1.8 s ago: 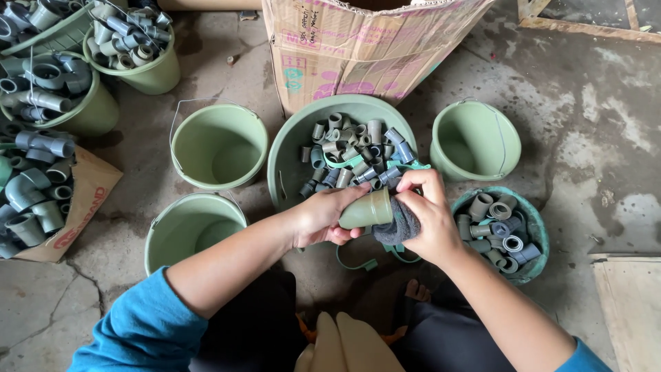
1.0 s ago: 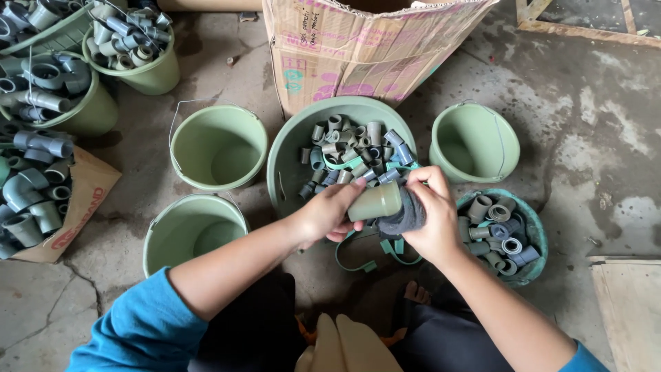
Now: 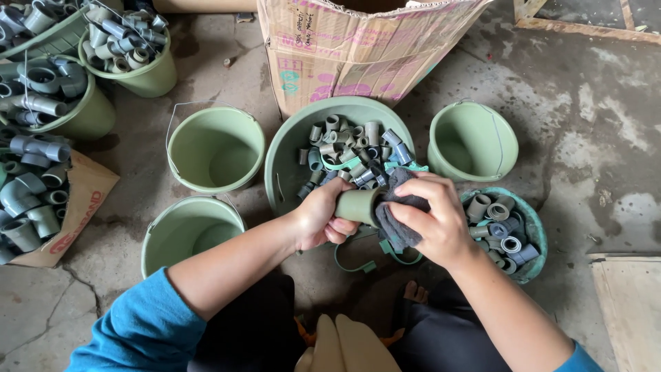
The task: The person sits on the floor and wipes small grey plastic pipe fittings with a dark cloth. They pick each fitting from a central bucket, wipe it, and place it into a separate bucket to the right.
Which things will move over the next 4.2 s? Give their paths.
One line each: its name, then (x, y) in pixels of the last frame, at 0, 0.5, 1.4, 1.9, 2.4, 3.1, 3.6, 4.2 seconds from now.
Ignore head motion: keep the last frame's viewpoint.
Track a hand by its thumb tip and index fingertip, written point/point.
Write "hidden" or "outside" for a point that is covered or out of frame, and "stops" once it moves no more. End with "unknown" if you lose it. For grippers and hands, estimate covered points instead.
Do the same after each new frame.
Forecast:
dark grey and lime cloth: (399, 212) (397, 208) (395, 229) (400, 208) (463, 219) (633, 285) (622, 283) (453, 227)
large grey-green pipe fitting: (358, 206) (357, 212) (358, 183) (369, 212) (411, 220) (475, 217) (479, 223) (479, 223)
left hand: (353, 188)/(357, 211) (348, 180)/(348, 193) (376, 205)/(369, 165) (378, 226)/(377, 188) (411, 239)/(403, 201) (474, 228)/(461, 213) (471, 235)/(468, 216) (429, 190)/(429, 194)
right hand: (384, 209)/(389, 208) (379, 214)/(389, 191) (383, 229)/(385, 208) (374, 221)/(391, 190) (489, 178)/(459, 193) outside/(641, 261) outside/(633, 255) (465, 203)/(453, 204)

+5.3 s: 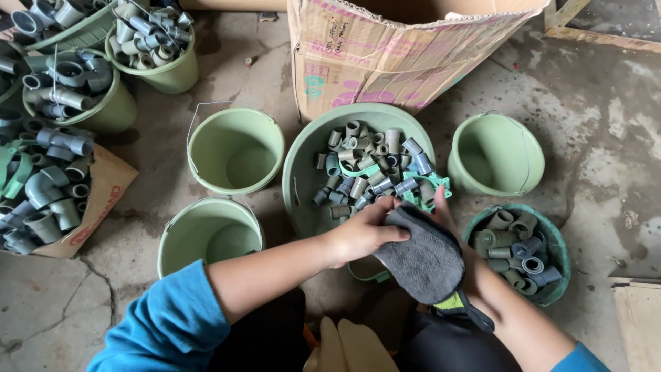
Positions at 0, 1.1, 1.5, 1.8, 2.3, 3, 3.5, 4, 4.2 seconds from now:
dark grey and lime cloth: (426, 258) (455, 210) (457, 215) (438, 224) (403, 257) (420, 314) (407, 225) (420, 300) (452, 315)
small grey-green pipe fitting: hidden hidden (360, 149) (367, 193) (380, 234) (395, 295) (391, 234) (400, 264) (418, 289)
left hand: (414, 239)/(413, 223) (356, 151)/(359, 145) (360, 157)/(359, 142) (386, 206)/(383, 190) (396, 246)/(390, 224) (408, 323)/(398, 283) (396, 209)/(394, 243) (408, 293)/(399, 254) (417, 312)/(424, 275)
right hand: (448, 191)/(379, 203) (474, 181)/(440, 188) (470, 189)/(442, 195) (446, 209)/(430, 209) (390, 319)/(412, 207) (400, 327)/(396, 285) (417, 227)/(413, 211) (397, 306)/(401, 282) (435, 329)/(410, 295)

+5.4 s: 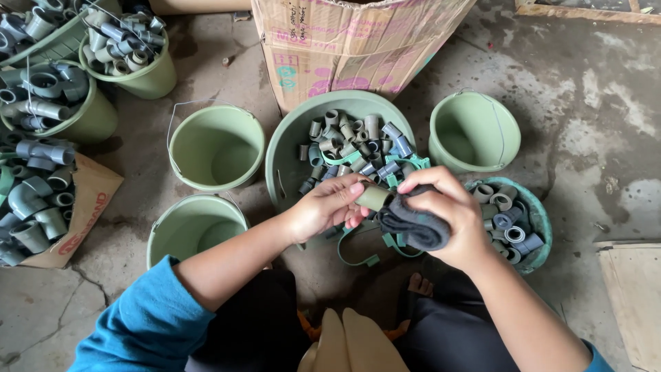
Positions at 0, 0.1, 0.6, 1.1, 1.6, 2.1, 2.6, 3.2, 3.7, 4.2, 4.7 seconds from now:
dark grey and lime cloth: (415, 220) (431, 214) (427, 209) (421, 212) (414, 204) (410, 230) (365, 241) (390, 216) (383, 216) (420, 232) (434, 205)
small grey-green pipe fitting: (373, 196) (379, 196) (377, 187) (356, 163) (377, 188) (371, 204) (352, 189) (371, 214) (367, 217) (387, 219) (361, 186)
left hand: (359, 185)/(374, 195) (362, 183)/(382, 195) (359, 180)/(378, 182) (338, 159)/(360, 165) (367, 200)/(368, 186) (365, 212)/(380, 188) (362, 167)/(362, 177) (368, 205)/(372, 220) (372, 232)/(364, 220) (377, 227)/(384, 207) (358, 197)/(364, 170)
right hand: (385, 224)/(401, 212) (402, 217)/(415, 200) (407, 212)/(418, 192) (400, 215)/(406, 190) (402, 192)/(400, 187) (394, 216)/(398, 207) (361, 242)/(355, 231) (359, 242)/(358, 189) (375, 237)/(379, 194) (388, 249)/(382, 207) (411, 212)/(430, 169)

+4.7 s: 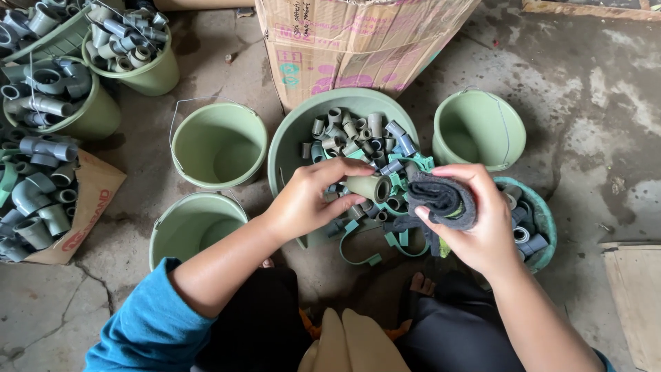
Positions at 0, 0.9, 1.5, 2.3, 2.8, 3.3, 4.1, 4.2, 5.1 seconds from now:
dark grey and lime cloth: (440, 207) (417, 216) (419, 222) (407, 206) (428, 190) (439, 221) outside outside (580, 232)
small grey-green pipe fitting: (367, 187) (376, 208) (378, 213) (383, 204) (387, 198) (406, 221) (474, 230) hidden hidden
left hand: (363, 198)/(370, 171) (379, 222)/(378, 201) (373, 214)/(378, 208) (396, 226)/(387, 190) (392, 216)/(376, 171) (412, 236)/(407, 199) (473, 236)/(480, 237) (473, 237)/(473, 237) (368, 219)/(371, 214)
right hand: (416, 213)/(436, 170) (401, 216)/(405, 198) (400, 216)/(405, 212) (374, 222)/(392, 170) (412, 199)/(420, 163) (426, 196)/(427, 194) outside outside (614, 217)/(595, 199)

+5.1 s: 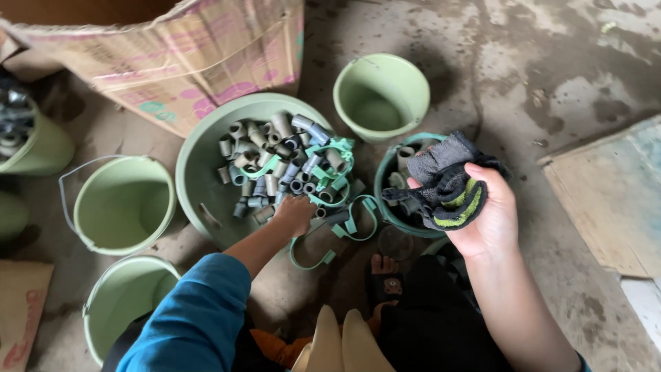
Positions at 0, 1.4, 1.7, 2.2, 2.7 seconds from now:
dark grey and lime cloth: (446, 186) (336, 186) (269, 217) (266, 208) (229, 249)
mint green plastic pipe clamp: (311, 252) (272, 191) (211, 207) (178, 229) (180, 236)
left hand: (306, 220)/(309, 213) (261, 200)/(263, 207) (197, 225)/(207, 216) (154, 234)/(158, 230) (159, 236)/(164, 236)
right hand: (468, 162)/(451, 147) (340, 165)/(327, 155) (263, 195)/(265, 190) (265, 177)/(266, 173) (232, 283)/(208, 200)

